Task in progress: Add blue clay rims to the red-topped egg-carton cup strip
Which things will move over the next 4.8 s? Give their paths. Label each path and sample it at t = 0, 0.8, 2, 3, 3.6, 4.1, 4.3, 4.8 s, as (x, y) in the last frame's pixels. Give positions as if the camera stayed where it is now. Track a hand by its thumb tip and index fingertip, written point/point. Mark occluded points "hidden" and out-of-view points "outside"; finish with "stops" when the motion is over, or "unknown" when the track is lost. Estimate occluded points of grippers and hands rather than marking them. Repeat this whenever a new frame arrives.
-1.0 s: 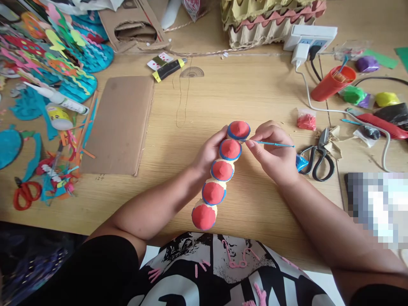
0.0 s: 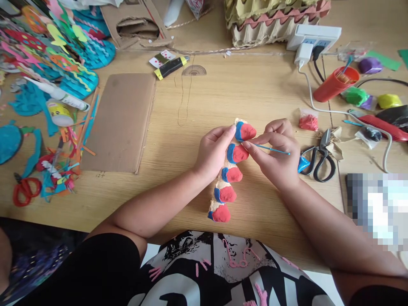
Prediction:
thin blue sculpting tool: (265, 148) (266, 144) (274, 146) (271, 149) (272, 151) stops
right hand: (243, 143)/(248, 144) (241, 143)/(250, 142) (245, 141)/(256, 143) (246, 143)/(256, 144) (247, 145)/(256, 146) stops

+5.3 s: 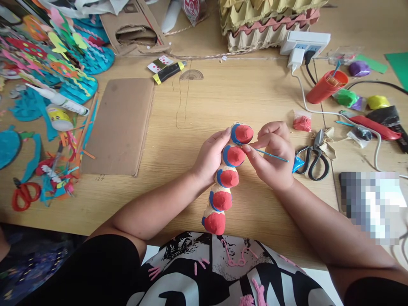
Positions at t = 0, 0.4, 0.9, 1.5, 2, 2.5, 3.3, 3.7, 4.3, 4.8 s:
red-topped egg-carton cup strip: (228, 178) (228, 178) (228, 178) (224, 174) (224, 176) (224, 176) (223, 177) (221, 177) (219, 177) (217, 175)
thin blue sculpting tool: (265, 153) (265, 154) (265, 153) (269, 146) (269, 150) (268, 150) (269, 152) (268, 152) (269, 151) (273, 151)
left hand: (236, 120)/(240, 136) (234, 123)/(241, 136) (233, 122)/(242, 137) (226, 116)/(236, 139) (231, 118)/(238, 136) (232, 119)/(235, 140) (233, 121)/(238, 139) (232, 127)/(238, 141) (233, 127)/(239, 140) (230, 126)/(234, 140)

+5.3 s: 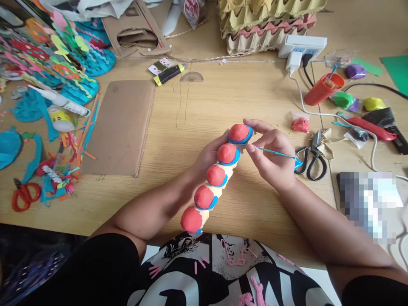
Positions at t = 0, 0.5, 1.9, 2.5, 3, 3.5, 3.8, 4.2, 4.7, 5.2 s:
thin blue sculpting tool: (272, 151) (271, 145) (275, 143) (272, 146) (269, 149) (268, 148) (274, 138) (271, 138) (267, 141) (268, 149)
left hand: (228, 130)/(235, 140) (231, 127)/(236, 142) (231, 125)/(233, 145) (229, 125)/(232, 144) (233, 119)/(237, 135) (233, 120)/(238, 132) (232, 119)/(237, 138) (231, 120)/(237, 135) (229, 119)/(239, 140) (231, 116)/(237, 139)
right hand: (246, 150)/(251, 149) (247, 147)/(253, 145) (255, 139)/(261, 144) (250, 144)/(257, 147) (243, 150)/(252, 147) (244, 149)/(252, 146) (258, 135)/(264, 139) (257, 134)/(263, 141) (254, 139)/(259, 143) (246, 144)/(251, 145)

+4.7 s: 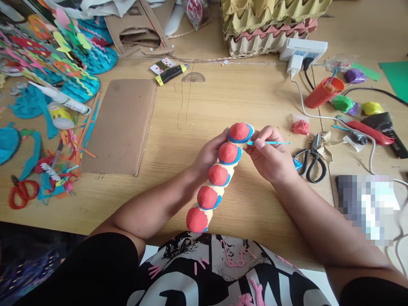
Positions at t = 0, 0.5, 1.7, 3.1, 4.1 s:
red-topped egg-carton cup strip: (219, 176) (222, 173) (223, 175) (229, 181) (229, 180)
thin blue sculpting tool: (268, 143) (269, 151) (272, 150) (264, 150) (261, 152)
left hand: (231, 120)/(240, 141) (233, 117)/(239, 140) (230, 119)/(236, 140) (238, 130)/(237, 145) (237, 131)/(234, 148)
right hand: (256, 141)/(260, 145) (247, 145)/(252, 146) (249, 146)/(255, 148) (241, 147)/(246, 150) (242, 149)/(245, 151)

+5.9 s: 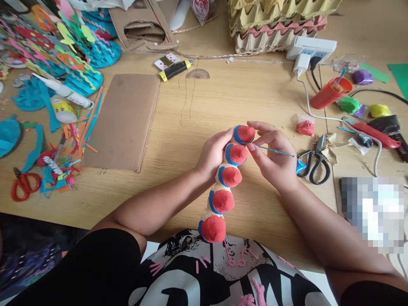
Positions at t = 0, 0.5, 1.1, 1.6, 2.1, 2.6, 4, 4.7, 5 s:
red-topped egg-carton cup strip: (229, 177) (225, 176) (228, 178) (234, 180) (235, 181) (238, 168) stops
thin blue sculpting tool: (271, 150) (280, 149) (283, 147) (278, 148) (277, 149) (284, 131) (289, 133) stops
left hand: (232, 119)/(241, 138) (237, 123)/(239, 143) (241, 120)/(247, 141) (239, 126)/(244, 137) (240, 126)/(240, 142) (238, 119)/(242, 132) (265, 163)/(260, 124) (224, 135)/(224, 141) (221, 129)/(225, 125)
right hand: (249, 146)/(253, 148) (252, 147)/(256, 147) (255, 145)/(261, 147) (252, 146)/(256, 146) (250, 146)/(255, 149) (274, 124)/(274, 135) (272, 127)/(277, 132) stops

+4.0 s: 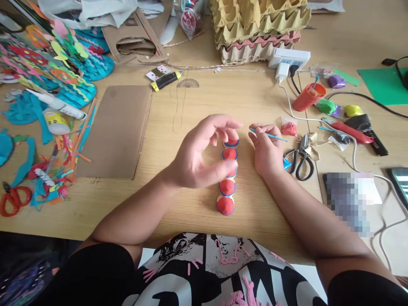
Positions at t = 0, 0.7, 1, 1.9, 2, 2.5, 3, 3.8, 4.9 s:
thin blue sculpting tool: (268, 134) (266, 134) (266, 136) (243, 152) (240, 153) (240, 153) (240, 153) (240, 153) hidden
small bag of red clay: (289, 128) (289, 128) (289, 128) (289, 128) (289, 128) (289, 128) (255, 122) (274, 134) (300, 128)
small bag of blue clay: (286, 164) (286, 164) (286, 164) (286, 164) (286, 164) (286, 164) (286, 164) (286, 164) (240, 160)
left hand: (242, 161)/(239, 128) (213, 139)/(214, 144) (211, 133)/(215, 130) (218, 137)/(222, 134) (221, 139)/(223, 133) (220, 138)/(224, 134) (229, 143)/(228, 134) (229, 145)/(233, 137) (234, 146)/(233, 150)
right hand: (256, 129)/(261, 134) (256, 129)/(261, 133) (254, 130)/(260, 134) (250, 150)/(242, 150) (253, 149)/(245, 148) (288, 127)/(298, 124) (251, 132)/(251, 119) (273, 119)/(266, 131) (247, 148)/(246, 155)

